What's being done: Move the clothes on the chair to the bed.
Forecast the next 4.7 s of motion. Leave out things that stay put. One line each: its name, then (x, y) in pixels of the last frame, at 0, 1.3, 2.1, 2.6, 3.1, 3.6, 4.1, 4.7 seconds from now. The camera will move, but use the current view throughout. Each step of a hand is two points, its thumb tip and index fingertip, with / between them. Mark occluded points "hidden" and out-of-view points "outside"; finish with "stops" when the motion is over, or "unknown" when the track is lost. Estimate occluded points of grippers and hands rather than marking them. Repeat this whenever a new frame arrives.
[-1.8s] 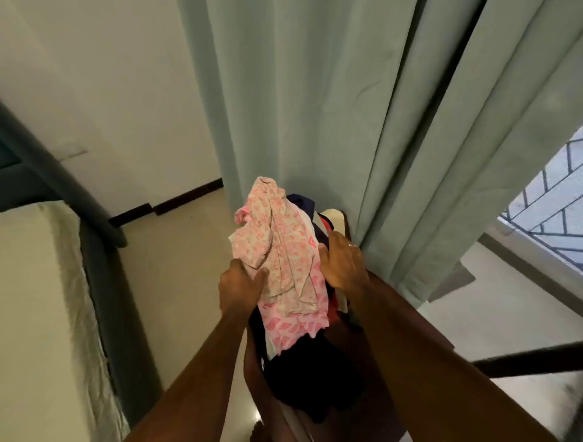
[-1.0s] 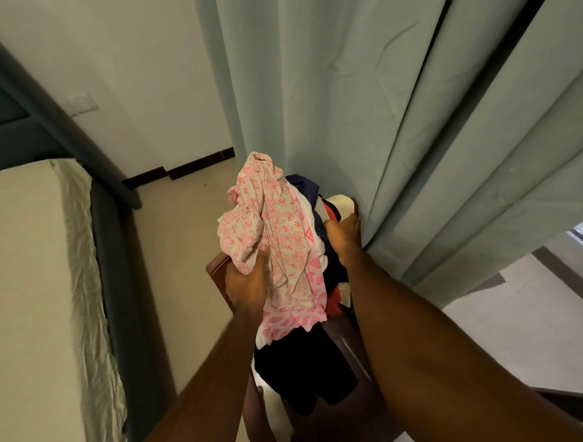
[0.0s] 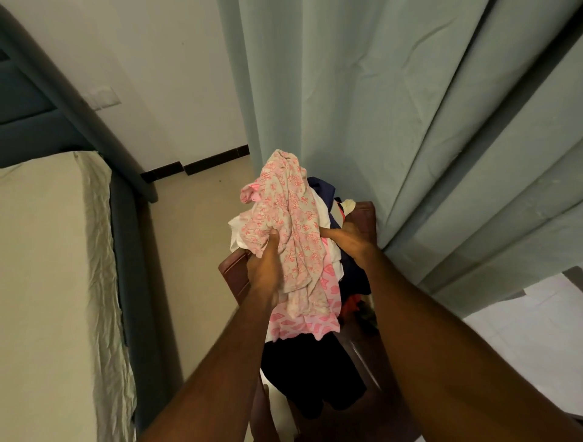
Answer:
pile of mixed clothes: (303, 278) (250, 264) (17, 323) outside outside (42, 306) (44, 315) (38, 305)
pink floral shorts: (287, 223) (205, 221) outside outside outside outside outside outside
left hand: (278, 227)/(273, 238) (180, 208)/(202, 208) outside outside outside outside outside outside
right hand: (312, 227)/(333, 227) (213, 215)/(239, 202) outside outside outside outside outside/(15, 281) outside

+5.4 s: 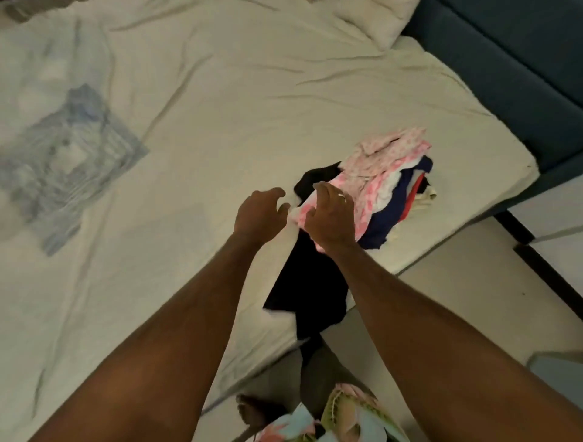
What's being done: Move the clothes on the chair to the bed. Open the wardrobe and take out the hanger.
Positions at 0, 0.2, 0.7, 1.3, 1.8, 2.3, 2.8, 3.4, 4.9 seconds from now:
left hand: (287, 203)/(282, 192) (188, 267)/(188, 263) outside unknown
right hand: (315, 212)/(318, 188) (236, 262)/(232, 239) outside outside unknown

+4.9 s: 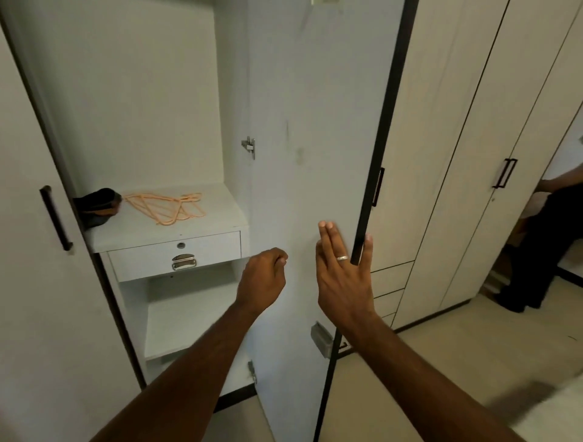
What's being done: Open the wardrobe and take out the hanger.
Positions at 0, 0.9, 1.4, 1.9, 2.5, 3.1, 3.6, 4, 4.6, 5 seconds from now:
wardrobe door with paper notice: (310, 210) (334, 203) (267, 230) stops
plain wardrobe door with black handle: (41, 273) (41, 273) (41, 273) (41, 273) (41, 273) outside outside outside outside outside
left hand: (280, 258)/(285, 261) (291, 247)/(292, 251) (192, 233)/(193, 236) (54, 225)/(58, 227) (36, 216)/(41, 210) (46, 222)/(29, 226) outside outside outside outside
right hand: (331, 272)/(327, 235) (341, 263)/(335, 233) (238, 265)/(229, 255) (106, 260)/(96, 249) (101, 239)/(93, 229) (82, 243)/(81, 235) outside outside outside outside

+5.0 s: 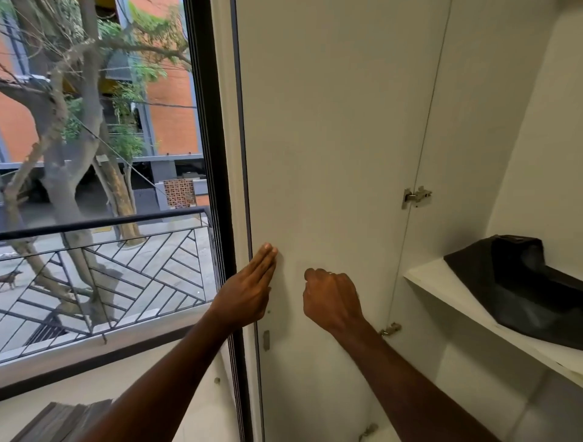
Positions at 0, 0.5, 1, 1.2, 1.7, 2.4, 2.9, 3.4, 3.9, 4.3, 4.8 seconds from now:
left hand: (268, 286)/(272, 258) (338, 281)/(333, 275) (573, 342)/(550, 340) outside outside outside outside outside unknown
right hand: (317, 299)/(315, 295) (365, 292)/(368, 290) outside outside outside outside outside outside unknown

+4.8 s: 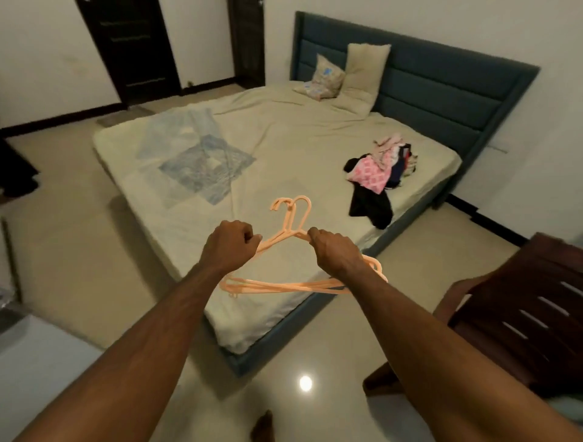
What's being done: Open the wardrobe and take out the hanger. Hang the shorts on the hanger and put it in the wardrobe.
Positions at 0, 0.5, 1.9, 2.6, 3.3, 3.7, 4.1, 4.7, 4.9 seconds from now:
pink floral shorts: (386, 151) (386, 151) (386, 151) (386, 151) (386, 151) (382, 149) (379, 144) (364, 154) (359, 156)
bunch of peach plastic hangers: (296, 255) (340, 216) (242, 217) (227, 224) stops
left hand: (259, 238)/(247, 251) (324, 192)/(316, 198) (242, 168)/(242, 170) (302, 146)/(300, 148) (376, 139)/(374, 138) (379, 140)/(378, 141) (382, 127)/(375, 140) (364, 133)/(368, 144) (367, 138)/(361, 140)
right hand: (319, 246)/(313, 239) (364, 198)/(360, 192) (254, 166)/(251, 162) (309, 146)/(309, 149) (386, 144)/(386, 147) (390, 141)/(395, 144) (382, 144)/(381, 141) (369, 140)/(369, 141) (365, 142)/(363, 139)

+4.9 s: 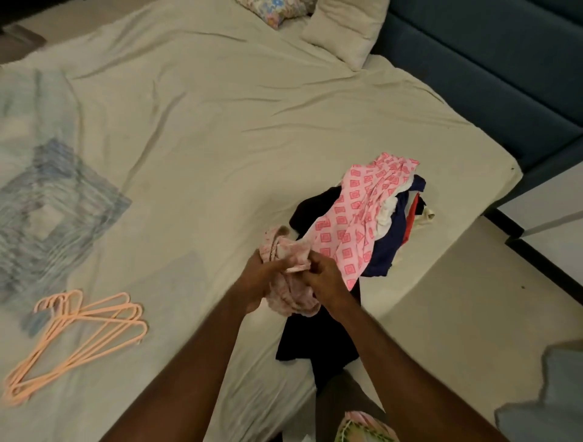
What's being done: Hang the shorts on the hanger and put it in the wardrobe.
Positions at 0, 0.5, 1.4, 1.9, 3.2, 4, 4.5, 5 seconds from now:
pink floral shorts: (289, 272) (222, 330) (173, 311) (149, 235) (175, 344) (185, 342) stops
left hand: (296, 258)/(291, 244) (211, 281)/(230, 284) (50, 304)/(53, 293) (6, 195)/(1, 183) outside/(128, 431) (112, 326)/(105, 321) (110, 316)/(99, 316) (112, 334)/(108, 336)
right hand: (292, 266)/(290, 249) (229, 312)/(243, 261) (233, 277)/(247, 296) (224, 165)/(221, 176) (223, 399)/(251, 385) (201, 272)/(210, 270) (208, 258)/(208, 251) (167, 270)/(174, 268)

